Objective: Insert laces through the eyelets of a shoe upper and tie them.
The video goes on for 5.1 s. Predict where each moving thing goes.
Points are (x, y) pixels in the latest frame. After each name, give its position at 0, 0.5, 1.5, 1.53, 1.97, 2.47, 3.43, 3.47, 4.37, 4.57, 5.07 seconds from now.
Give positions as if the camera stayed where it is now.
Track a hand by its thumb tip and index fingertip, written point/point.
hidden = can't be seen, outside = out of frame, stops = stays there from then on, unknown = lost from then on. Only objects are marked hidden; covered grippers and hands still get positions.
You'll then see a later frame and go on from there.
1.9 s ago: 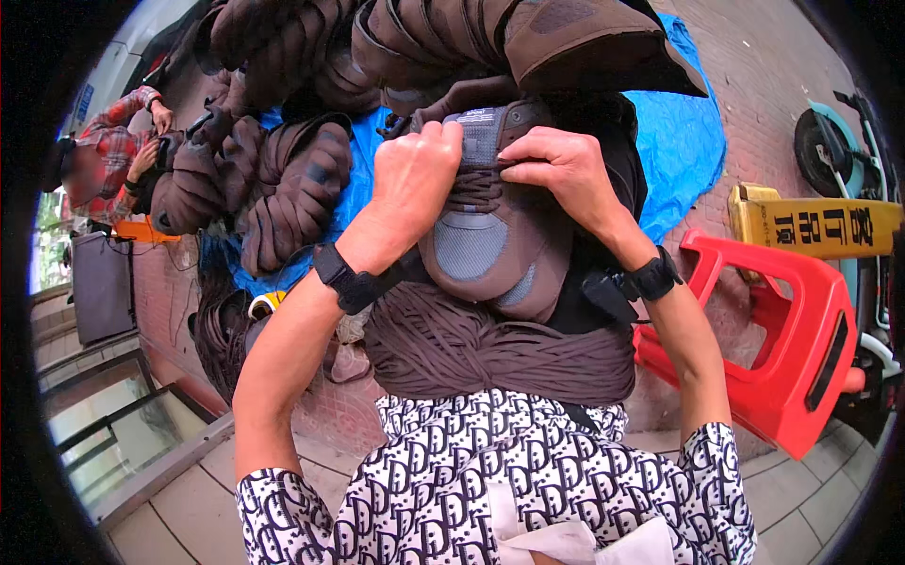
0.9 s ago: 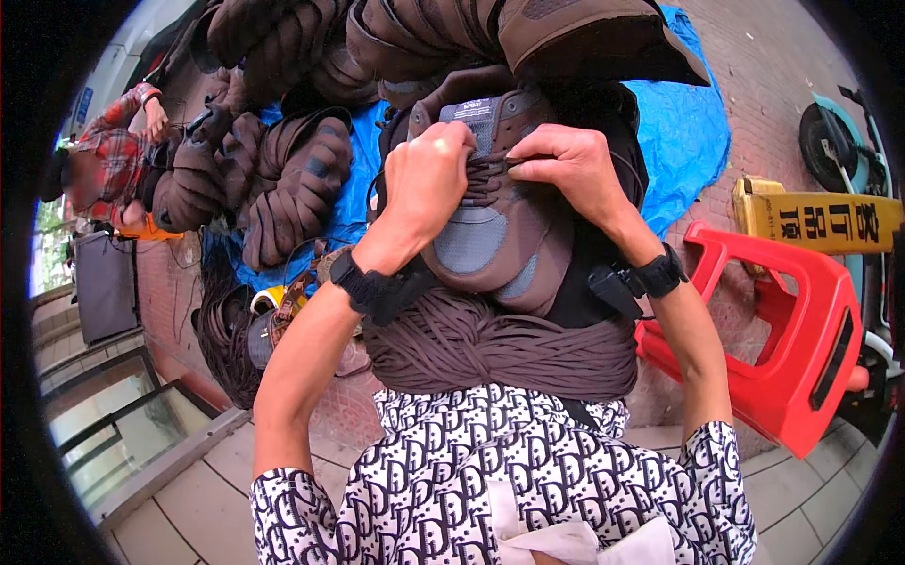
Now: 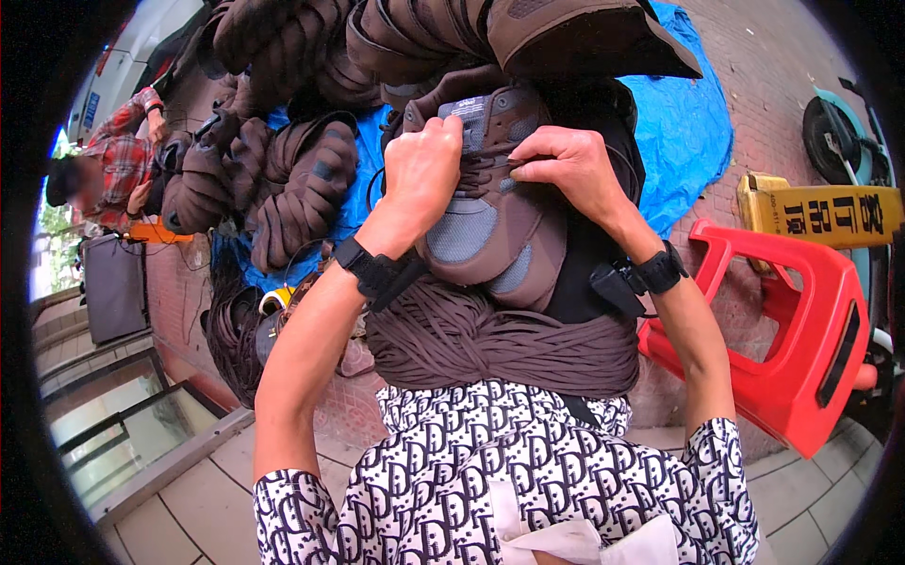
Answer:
brown and grey shoe upper: (470, 196) (481, 193) (508, 196) (509, 194) (510, 195) (507, 196) (483, 186) (482, 185) (464, 177) (471, 185) (477, 196)
brown shoelace: (478, 172) (479, 171) (525, 167) (526, 166) (527, 161) (521, 168) (480, 167) (478, 164) (461, 161) (480, 167) (495, 176)
left hand: (441, 139)/(442, 135) (461, 137)/(463, 127) (501, 132)/(507, 109) (498, 132)/(504, 110) (501, 128)/(505, 107) (499, 132)/(502, 101) unknown
right hand: (523, 175)/(519, 159) (527, 168)/(523, 155) (534, 116)/(529, 114) (537, 114)/(532, 112) (534, 116)/(521, 110) (525, 112)/(511, 108) (555, 141)/(542, 132) (543, 146)/(529, 136) (548, 142)/(540, 137) (522, 148)/(534, 145) (521, 153)/(542, 150)

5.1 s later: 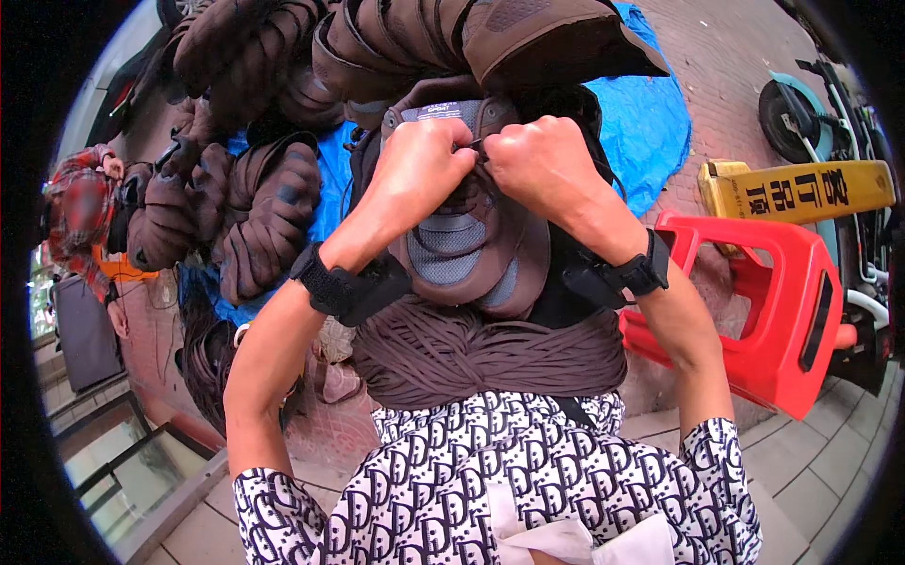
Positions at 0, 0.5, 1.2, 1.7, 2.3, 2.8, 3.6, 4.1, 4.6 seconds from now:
brown and grey shoe upper: (448, 212) (453, 206) (453, 209) (453, 199) (446, 193) (459, 198) (467, 207) stops
brown shoelace: (464, 191) (463, 190) (463, 193) (452, 189) (439, 180) (456, 186) stops
left hand: (466, 153)/(465, 145) (466, 149)/(472, 148) (468, 153)/(472, 157) (428, 162)/(430, 171) unknown
right hand: (488, 166)/(509, 161) (492, 167)/(507, 158) (495, 158)/(500, 147) (482, 158)/(477, 132) (473, 239)/(460, 233) (481, 130)/(478, 129) (495, 149)/(505, 155) (486, 152)/(492, 154) (471, 163)/(481, 161)

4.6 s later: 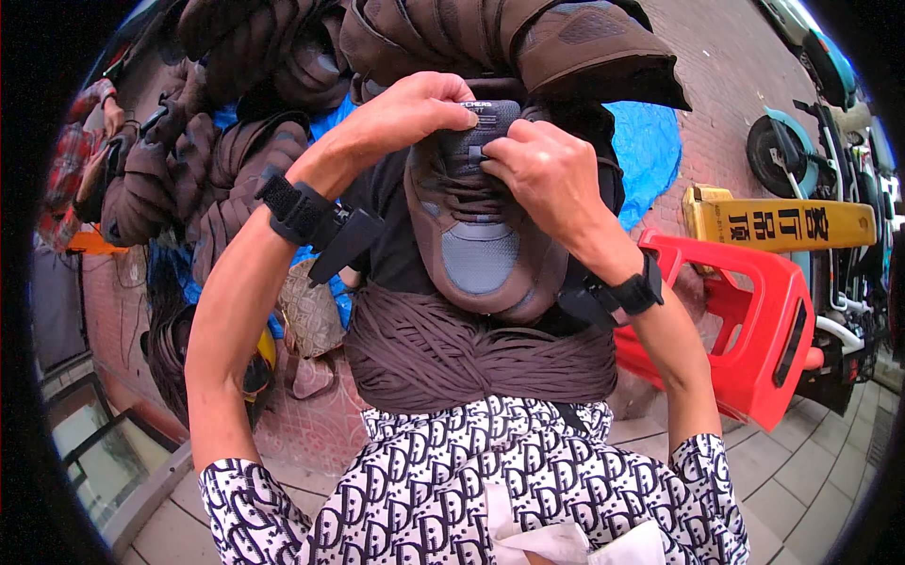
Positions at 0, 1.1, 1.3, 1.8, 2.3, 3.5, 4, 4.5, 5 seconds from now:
brown and grey shoe upper: (478, 206) (474, 207) (478, 199) (491, 197) (491, 197) (503, 218) (497, 207) (523, 205) (504, 211)
brown shoelace: (474, 191) (461, 187) (481, 182) (481, 180) (497, 181) (506, 202) (497, 195) (526, 187) (503, 203)
left hand: (470, 120)/(470, 119) (472, 99)/(477, 105) (454, 115)/(465, 93) (396, 118)/(406, 111) (174, 135)/(188, 119) (475, 178)/(484, 159) (449, 187)/(466, 165) (462, 183)/(480, 165) (455, 189)/(475, 167)
right hand: (490, 165)/(500, 164) (470, 143)/(471, 142) (467, 134)/(466, 120) (561, 166)/(562, 153) (636, 153)/(640, 153) (519, 159)/(507, 152) (532, 152)/(534, 146) (574, 129)/(563, 118) (524, 170)/(517, 162)

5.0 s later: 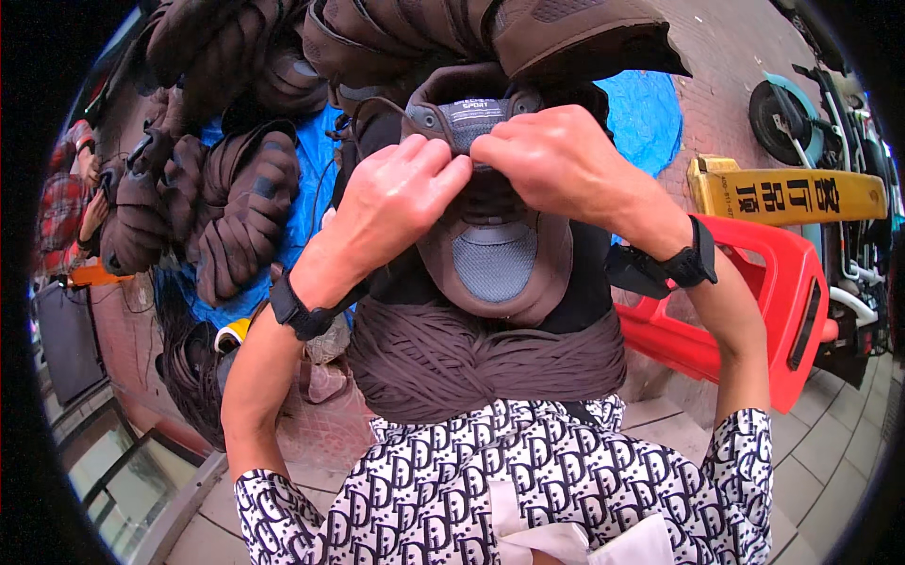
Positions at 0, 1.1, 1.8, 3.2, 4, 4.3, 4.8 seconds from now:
brown and grey shoe upper: (492, 206) (482, 207) (474, 198) stops
brown shoelace: (491, 198) (481, 199) (476, 181) (468, 174) (471, 172) (489, 176) (485, 172)
left hand: (441, 188)/(458, 163) (460, 173)/(458, 156) (411, 147)/(419, 130) (320, 116)/(326, 104) (278, 114)/(289, 105) (246, 124)/(263, 109) (153, 164)/(160, 154)
right hand: (510, 161)/(501, 154) (470, 174)/(464, 158) (508, 151)/(505, 129) (572, 127)/(571, 115) (616, 121)/(613, 113) (643, 156)/(646, 152) (705, 131)/(692, 109)

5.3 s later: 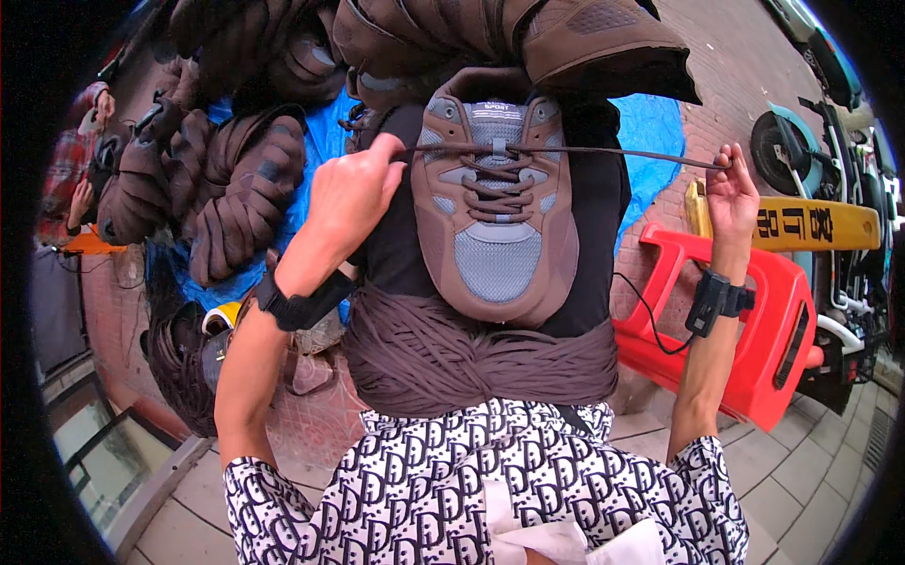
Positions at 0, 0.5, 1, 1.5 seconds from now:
brown shoelace: (496, 181) (496, 186) (510, 193) (495, 198)
left hand: (398, 162)/(398, 136) (444, 161)/(471, 132) (442, 162)/(452, 149) (465, 177)/(482, 163)
right hand: (742, 166)/(735, 145) (744, 154)/(738, 139) (747, 140)/(737, 127) (721, 129)/(710, 114)

